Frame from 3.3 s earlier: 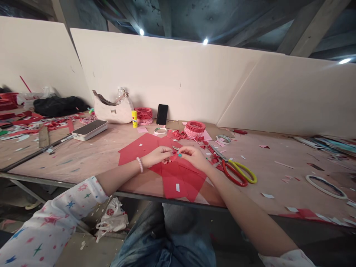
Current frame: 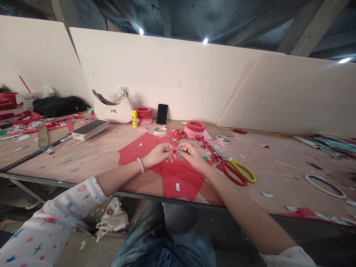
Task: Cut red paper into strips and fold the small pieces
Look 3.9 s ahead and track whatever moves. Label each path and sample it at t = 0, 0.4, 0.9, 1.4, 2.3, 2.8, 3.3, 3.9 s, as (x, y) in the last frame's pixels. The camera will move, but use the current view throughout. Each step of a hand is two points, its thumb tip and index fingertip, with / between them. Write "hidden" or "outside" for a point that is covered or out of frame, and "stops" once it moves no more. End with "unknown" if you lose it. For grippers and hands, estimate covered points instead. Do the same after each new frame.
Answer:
left hand: (177, 151)/(174, 153) (177, 150)/(174, 151) (178, 151)/(175, 153) (177, 151)/(174, 152) (176, 152)/(175, 155) (175, 153)/(175, 156) (173, 153)/(173, 157) (174, 161)/(174, 163)
right hand: (179, 152)/(178, 149) (180, 149)/(179, 147) (179, 150)/(178, 148) (180, 150)/(178, 148) (179, 151)/(177, 153) (180, 154)/(175, 153) (179, 157)/(174, 158) (178, 155)/(173, 153)

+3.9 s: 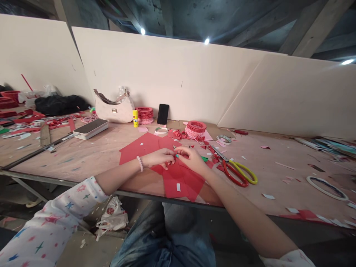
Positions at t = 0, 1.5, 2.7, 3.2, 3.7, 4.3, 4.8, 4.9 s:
small rolled red paper piece: (175, 156) hidden (173, 152) (174, 155) (175, 155) (171, 152) (161, 149) (160, 148)
plain red paper strip: (158, 169) (153, 160) (166, 171) (167, 172) (167, 171) (163, 166) (154, 163) (154, 163)
left hand: (175, 162)/(175, 163) (168, 154)/(169, 149) (177, 154)/(166, 157) (176, 156)/(166, 159) (178, 156)/(167, 160) (175, 153)/(163, 158) (162, 151)/(165, 150) (161, 151)/(164, 150)
right hand: (179, 155)/(174, 154) (179, 154)/(177, 148) (177, 154)/(177, 150) (177, 152)/(176, 152) (181, 149)/(178, 153) (180, 151)/(176, 152) (186, 155)/(185, 149) (186, 155)/(184, 150)

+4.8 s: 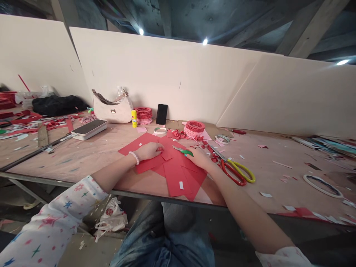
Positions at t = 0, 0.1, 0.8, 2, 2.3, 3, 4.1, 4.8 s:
red paper strip with white tag: (176, 179) (176, 179) (176, 179) (176, 179) (172, 178) (165, 178) stops
green-handled scissors: (184, 151) (184, 152) (176, 161) (182, 158) (183, 158) (178, 160) (176, 155) (175, 154)
left hand: (161, 151)/(164, 150) (160, 151)/(163, 150) (160, 151)/(163, 152) (167, 158)/(171, 153) (165, 157)/(172, 153) (164, 155)/(169, 149) (165, 156)/(165, 147) (165, 156)/(165, 147)
right hand: (185, 155)/(183, 149) (184, 155)/(183, 150) (183, 163)/(174, 162) (185, 161)/(177, 158) (187, 161)/(179, 158) (185, 162)/(174, 160) (180, 157)/(171, 155) (179, 156)/(171, 154)

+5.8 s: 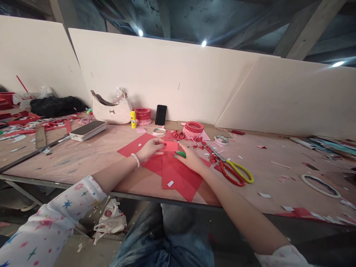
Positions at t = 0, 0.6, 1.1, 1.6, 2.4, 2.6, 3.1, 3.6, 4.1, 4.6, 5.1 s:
small rolled red paper piece: (157, 143) (162, 147) (167, 151) (167, 151) (171, 155) (171, 155) (172, 155) (171, 153) (170, 150) stops
small red paper square: (170, 146) (179, 149) (177, 154) (175, 153) (174, 155) (174, 155) (175, 155) (177, 156) (177, 151) (175, 148) (174, 149)
left hand: (168, 145)/(165, 145) (174, 154)/(174, 154) (174, 155)/(176, 155) (173, 155)/(174, 155) (173, 156)/(175, 157) (173, 156)/(175, 157) (174, 156)/(174, 157) (175, 156)/(173, 157) (174, 151)/(171, 153) (173, 149)/(169, 151) (172, 149)/(169, 151)
right hand: (177, 155)/(175, 143) (177, 152)/(176, 150) (174, 158)/(177, 161) (176, 155)/(174, 155) (176, 154)/(174, 156) (176, 155)/(174, 157) (176, 154)/(175, 157) (177, 150)/(175, 153) (178, 150)/(176, 154) stops

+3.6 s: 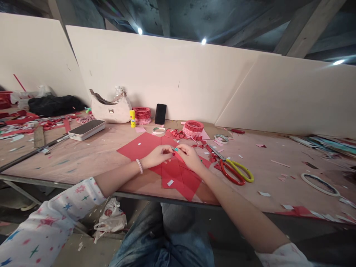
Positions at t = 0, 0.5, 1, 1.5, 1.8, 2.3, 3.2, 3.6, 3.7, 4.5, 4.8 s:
small red paper square: (177, 155) (177, 151) (175, 147) (174, 148) (175, 149) (174, 151) (178, 156) (175, 154) stops
left hand: (174, 155)/(173, 156) (173, 150)/(171, 152) (173, 148)/(169, 150) (172, 148)/(169, 150) (175, 151)/(173, 153) (174, 153)/(174, 154) (174, 155)/(173, 157) (174, 154)/(173, 159) (174, 154)/(171, 160) (173, 152)/(173, 158) (173, 151)/(172, 155)
right hand: (177, 150)/(175, 152) (178, 149)/(176, 153) (178, 149)/(177, 155) (176, 151)/(177, 154) (176, 151)/(177, 157) (175, 152)/(177, 158) (177, 150)/(174, 153) (177, 155)/(176, 158) (177, 156)/(176, 159) (179, 154)/(178, 156) (182, 151)/(177, 152)

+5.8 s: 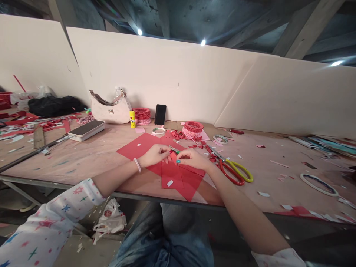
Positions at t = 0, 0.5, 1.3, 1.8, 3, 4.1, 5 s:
left hand: (174, 151)/(171, 158) (173, 152)/(173, 158) (173, 158)/(178, 161) (175, 155)/(177, 161) (174, 154)/(172, 162) (172, 158)/(175, 160) (173, 155)/(172, 160)
right hand: (178, 161)/(176, 163) (179, 157)/(174, 157) (177, 155)/(177, 153) (177, 155)/(176, 154) (178, 153)/(177, 154) (173, 160)/(172, 155) (179, 157)/(175, 156)

